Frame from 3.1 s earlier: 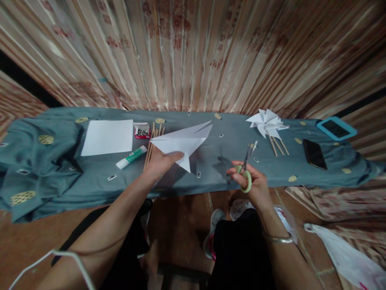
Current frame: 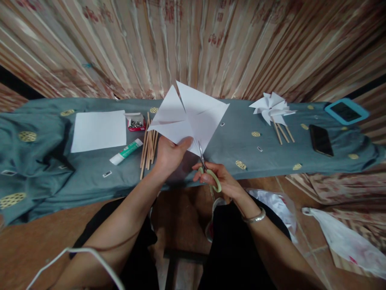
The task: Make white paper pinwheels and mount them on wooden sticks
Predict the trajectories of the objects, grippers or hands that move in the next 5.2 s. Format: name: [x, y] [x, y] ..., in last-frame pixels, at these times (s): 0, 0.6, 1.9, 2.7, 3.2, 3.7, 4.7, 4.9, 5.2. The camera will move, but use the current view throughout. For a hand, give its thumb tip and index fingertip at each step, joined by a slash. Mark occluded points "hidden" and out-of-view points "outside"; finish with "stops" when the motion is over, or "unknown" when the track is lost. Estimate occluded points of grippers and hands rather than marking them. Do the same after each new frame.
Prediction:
white paper square with diagonal slits: [189, 118] [188, 119] [203, 119] [206, 124] [209, 126] [207, 126] [209, 129] stops
green-handled scissors: [204, 167] [204, 166] [218, 166] stops
left hand: [195, 138]/[187, 133] [194, 138]/[188, 132] [207, 139]/[203, 139] [209, 143]/[205, 144] [209, 144]/[205, 145] [209, 146]/[204, 145] [211, 149]/[208, 150] [211, 149]/[207, 149] [213, 151]/[208, 153]
right hand: [199, 178]/[193, 171] [199, 178]/[194, 172] [210, 180]/[209, 175] [209, 180]/[208, 174] [208, 180]/[208, 173] [207, 178]/[208, 173] [206, 175]/[207, 173] [206, 176]/[209, 174] [205, 174]/[210, 175]

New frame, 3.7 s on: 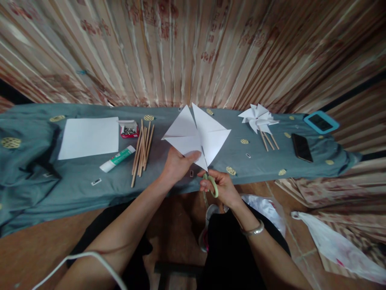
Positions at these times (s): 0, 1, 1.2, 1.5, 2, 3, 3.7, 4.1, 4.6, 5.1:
white paper square with diagonal slits: [198, 135] [200, 138] [200, 138] [201, 138] [197, 138] [183, 151] stops
green-handled scissors: [207, 172] [207, 172] [208, 172] [207, 171] [204, 174] [226, 154] stops
left hand: [200, 153]/[196, 153] [202, 156]/[199, 157] [202, 156]/[199, 156] [203, 158]/[199, 160] [198, 156]/[194, 156] [177, 158]/[168, 140] [185, 170]/[186, 158] [185, 169]/[187, 159] [185, 169]/[187, 160] [183, 165]/[188, 159]
right hand: [198, 185]/[199, 180] [197, 182]/[199, 179] [197, 182]/[200, 180] [196, 181]/[202, 181] [195, 184]/[197, 183] [228, 156]/[232, 150] [191, 155]/[187, 149] [192, 148]/[190, 149] [204, 145]/[202, 146] [193, 164]/[184, 163]

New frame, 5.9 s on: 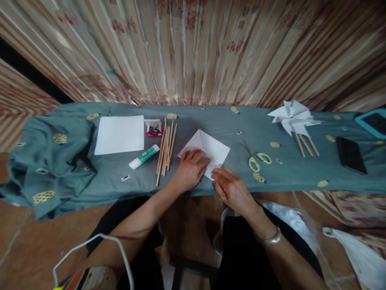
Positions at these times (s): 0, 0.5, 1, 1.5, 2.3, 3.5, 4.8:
green and white glue stick: [147, 155] [147, 155] [147, 155] [147, 156] [218, 153] hidden [212, 142]
white glue stick cap: [134, 164] [134, 164] hidden hidden [192, 169] [146, 156] [146, 156]
left hand: [206, 168]/[210, 162] [206, 168]/[211, 158] [160, 153]/[160, 141] [140, 164]/[141, 156] [201, 172]/[201, 162] [208, 168]/[210, 158] [205, 169]/[209, 159]
right hand: [216, 181]/[209, 178] [218, 167]/[210, 163] [207, 156]/[201, 150] [204, 156]/[199, 150] [213, 158]/[212, 154] unknown

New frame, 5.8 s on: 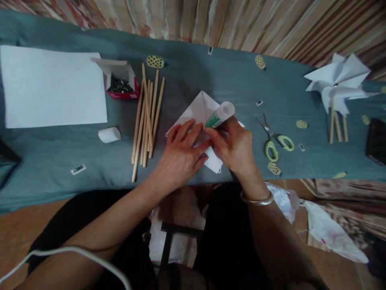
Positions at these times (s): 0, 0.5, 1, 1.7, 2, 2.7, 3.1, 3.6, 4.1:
green and white glue stick: [217, 117] [217, 118] [233, 113] [222, 115] [224, 116] [225, 120] [222, 120] [221, 121] [219, 119]
right hand: [205, 129]/[210, 127] [206, 130]/[211, 128] [220, 124]/[221, 122] [211, 128]/[216, 125] [213, 129]/[216, 124] [213, 132]/[217, 130] [211, 133]/[216, 131] [210, 133]/[214, 131] [208, 132]/[211, 130]

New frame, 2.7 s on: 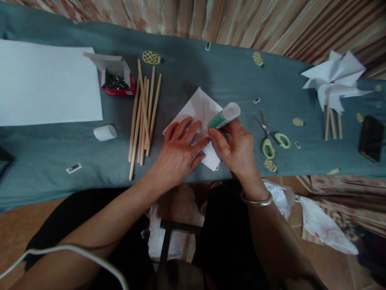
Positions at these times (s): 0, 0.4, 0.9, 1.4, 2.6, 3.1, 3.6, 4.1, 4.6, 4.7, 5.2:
green and white glue stick: [222, 118] [220, 118] [219, 119] [216, 117] [258, 116] [261, 130] [228, 142] [223, 146] [205, 143] [206, 141] [196, 145]
white glue stick cap: [105, 132] [105, 132] [105, 132] [105, 132] [105, 132] [106, 133] [157, 133] [153, 130] [150, 125] [151, 126] [159, 136]
left hand: [203, 155]/[210, 140] [202, 154]/[211, 140] [202, 155]/[211, 140] [201, 154]/[210, 139] [177, 141]/[177, 107] [107, 137]/[112, 125] [156, 139]/[158, 124] [150, 137]/[150, 110] [147, 130]/[143, 120] [148, 133]/[141, 118] [160, 155]/[149, 121]
right hand: [210, 130]/[215, 128] [208, 131]/[213, 129] [207, 131]/[212, 129] [205, 130]/[209, 128] [249, 119]/[250, 119] [264, 128]/[255, 126] [237, 152]/[227, 134] [234, 164]/[232, 143] [208, 161]/[211, 138] [207, 156]/[210, 137] [187, 163]/[197, 141]

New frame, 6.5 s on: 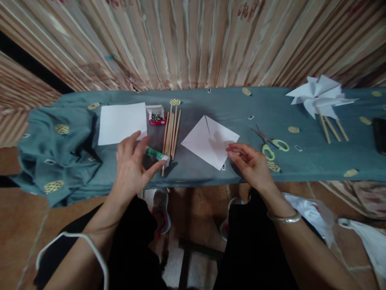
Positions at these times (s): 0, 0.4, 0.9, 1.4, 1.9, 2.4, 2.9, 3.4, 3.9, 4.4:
white paper square with diagonal slits: [210, 140] [211, 139] [211, 137] [212, 134] stops
left hand: [164, 160]/[154, 138] [157, 164]/[159, 151] [207, 165]/[211, 151] [208, 158]/[209, 151] [207, 152]/[208, 153] [206, 148]/[206, 152] stops
right hand: [227, 153]/[227, 146] [223, 160]/[219, 151] [224, 157]/[211, 149] [228, 155]/[215, 147] [218, 156]/[216, 149] [221, 152]/[213, 144] [221, 152]/[211, 143] [220, 152]/[210, 144] [219, 150]/[210, 143] [217, 147]/[210, 139]

